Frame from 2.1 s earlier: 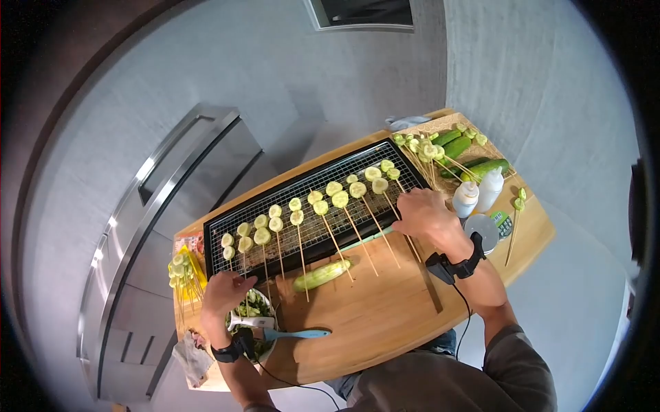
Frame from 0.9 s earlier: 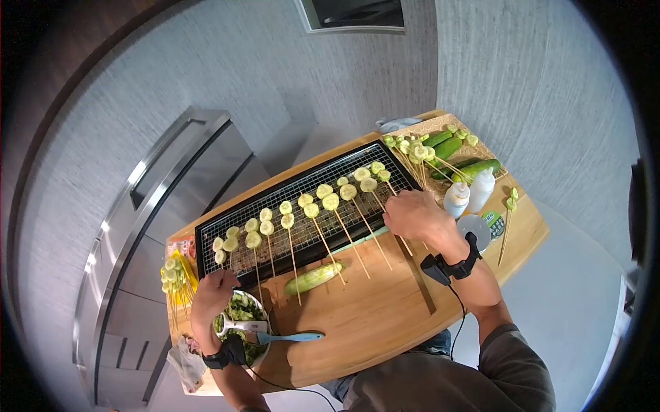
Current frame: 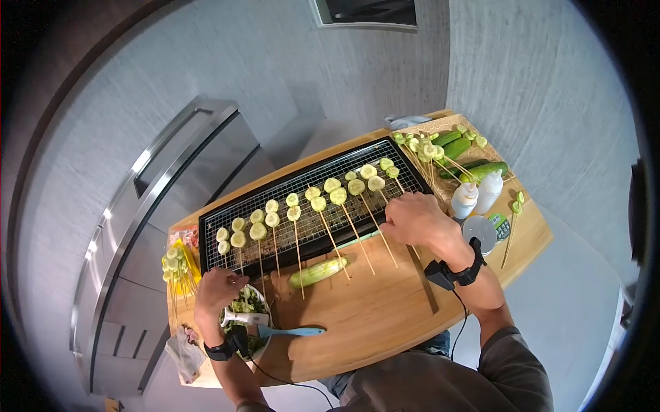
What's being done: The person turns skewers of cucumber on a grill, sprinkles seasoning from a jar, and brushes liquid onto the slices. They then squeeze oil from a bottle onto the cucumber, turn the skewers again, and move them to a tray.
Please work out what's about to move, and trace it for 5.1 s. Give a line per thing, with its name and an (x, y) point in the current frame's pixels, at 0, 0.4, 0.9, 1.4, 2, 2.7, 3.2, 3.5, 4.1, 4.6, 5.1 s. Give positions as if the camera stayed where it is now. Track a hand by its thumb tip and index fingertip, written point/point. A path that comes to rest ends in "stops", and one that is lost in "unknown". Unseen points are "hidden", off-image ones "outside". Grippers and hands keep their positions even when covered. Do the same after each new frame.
cucumber slice skewer: (258, 233) (258, 233) (257, 233) (240, 217) (253, 227) stops
cucumber slice skewer: (356, 187) (356, 187) (356, 186) (350, 164) (357, 187) stops
left hand: (245, 281)/(236, 284) (245, 273)/(234, 278) (269, 275)/(258, 281) (243, 255)/(244, 262) (253, 260)/(250, 269) (262, 269)/(251, 280) (282, 270)/(268, 277) (278, 269)/(271, 276) (269, 259)/(266, 264) (282, 267)/(273, 279) (307, 272)/(289, 279)
right hand: (386, 229)/(399, 223) (378, 237)/(393, 231) (381, 229)/(391, 227) (373, 212)/(380, 213) (377, 228)/(386, 228) (371, 234)/(383, 229) (353, 253)/(372, 246) (363, 244)/(373, 243) (355, 233)/(365, 234) (361, 240)/(377, 241) (335, 267)/(355, 259)

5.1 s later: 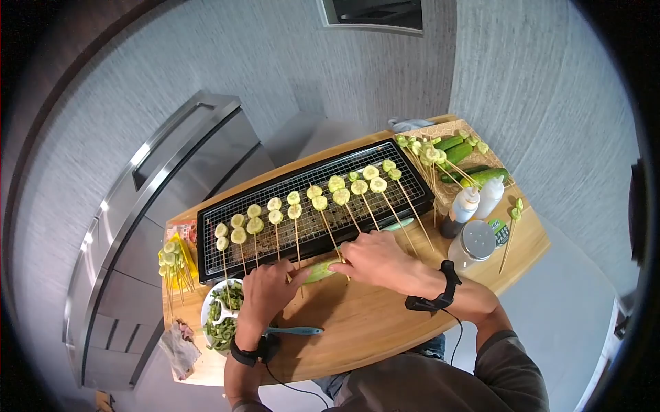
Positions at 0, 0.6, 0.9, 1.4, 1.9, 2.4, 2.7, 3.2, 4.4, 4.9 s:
squeeze bottle of dark sauce: (462, 209) (462, 209) (462, 209) (462, 209) (462, 209) (462, 209) (459, 213) (453, 219) (259, 235) (219, 218)
cucumber slice skewer: (295, 212) (285, 194) (291, 201) (290, 210) (296, 212) stops
cucumber slice skewer: (321, 204) (316, 191) (315, 190) (324, 202) (324, 202) (320, 207) stops
left hand: (307, 271)/(288, 277) (289, 262)/(285, 268) (291, 262)/(289, 265) (294, 268)/(292, 272) (302, 272)/(295, 276) (308, 270)/(298, 279) (299, 274)/(288, 279) (288, 283)/(278, 283) (280, 261)/(262, 229) (245, 241)/(232, 214)
right hand: (336, 267)/(355, 259) (345, 247)/(355, 248) (345, 246)/(355, 247) (350, 253)/(361, 257) (348, 259)/(355, 258) (350, 257)/(363, 254) (407, 209)/(415, 185) (463, 222)/(464, 188) (235, 247)/(181, 248) (206, 240)/(210, 208)

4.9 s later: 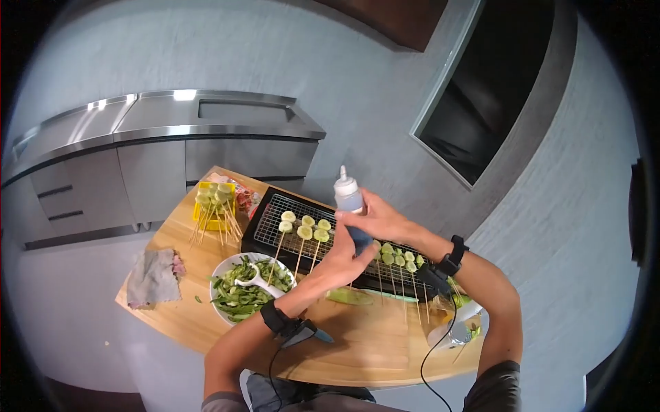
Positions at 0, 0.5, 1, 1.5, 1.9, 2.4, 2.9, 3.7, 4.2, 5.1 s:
squeeze bottle of dark sauce: (353, 211) (340, 221) (338, 217) (346, 217) (354, 226) (354, 223) (367, 225) (370, 229) (380, 232) (385, 238)
left hand: (373, 239)/(352, 216) (335, 271)/(330, 252) (283, 229)/(279, 208) (283, 232)/(282, 213) (290, 234)/(291, 216) (298, 239)/(296, 221) (302, 240)/(300, 220) (302, 242)/(300, 223) (303, 241)/(302, 226) (331, 267)/(327, 252)
right hand: (337, 217)/(339, 199) (329, 230)/(331, 211) (326, 228)/(329, 208) (334, 228)/(336, 209) (345, 236)/(344, 217) (346, 235)/(347, 219) (361, 237)/(361, 222) (362, 242)/(364, 225) (371, 244)/(370, 227) (377, 247)/(379, 232)

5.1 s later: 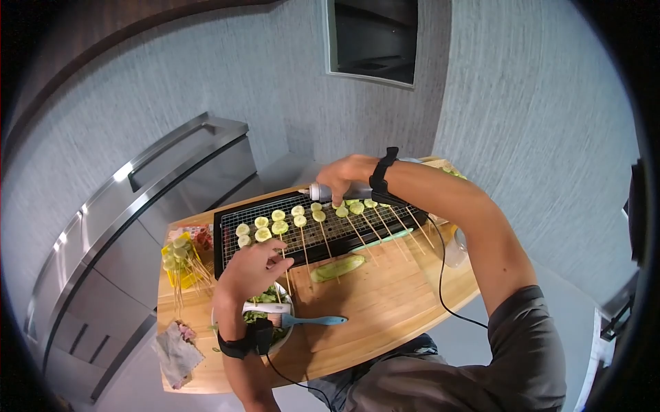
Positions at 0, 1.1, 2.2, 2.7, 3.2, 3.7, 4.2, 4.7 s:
squeeze bottle of dark sauce: (340, 192) (353, 187) (377, 185) (377, 184) (380, 181) (386, 186) (385, 182) (393, 180)
left hand: (290, 262)/(281, 248) (328, 278)/(317, 267) (338, 281)/(330, 262) (354, 262)/(346, 246) (378, 270)/(378, 246) (390, 266)/(373, 255) (383, 270)/(367, 258) (379, 268)/(365, 251)
right hand: (337, 206)/(332, 189) (351, 204)/(344, 188) (376, 198)/(369, 183) (380, 198)/(370, 181) (377, 195)/(368, 181) (386, 200)/(378, 186) (385, 195)/(374, 181) (392, 193)/(381, 177)

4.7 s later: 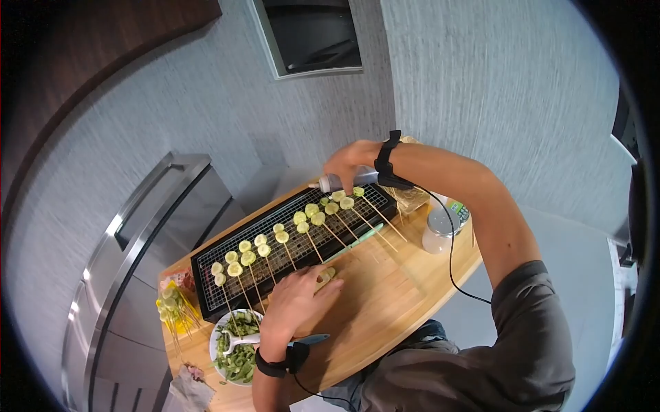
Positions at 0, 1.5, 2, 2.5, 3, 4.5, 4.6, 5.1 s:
squeeze bottle of dark sauce: (349, 179) (359, 171) (370, 164) (379, 164) (356, 180) (419, 215) stops
left hand: (340, 284)/(325, 269) (327, 285)/(320, 272) (326, 285)/(320, 271) (329, 286)/(320, 273) (327, 287)/(321, 273) (318, 283)/(311, 271) (317, 284)/(310, 272) (310, 284)/(303, 269)
right hand: (350, 193)/(337, 179) (360, 183)/(351, 170) (370, 177)/(361, 163) (379, 177)/(369, 161) (356, 195)/(337, 182) (446, 163)/(435, 144) (453, 167)/(445, 148) (441, 200)/(431, 187)

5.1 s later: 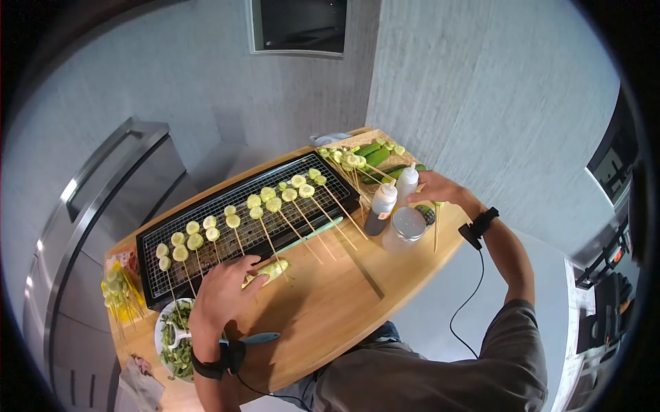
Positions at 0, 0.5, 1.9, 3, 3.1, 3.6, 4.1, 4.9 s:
white translucent squeeze bottle: (406, 184) (427, 149) (178, 218) (179, 223) (183, 223) (192, 217) (205, 211) (204, 207)
left hand: (262, 279)/(255, 261) (263, 281)/(254, 265) (264, 291)/(252, 277) stops
right hand: (409, 201)/(399, 186) (422, 163)/(418, 149) (186, 235)/(175, 217) (189, 239)/(177, 224) (190, 235)/(178, 220) (200, 234)/(190, 218) (213, 226)/(203, 209) (220, 218)/(212, 203)

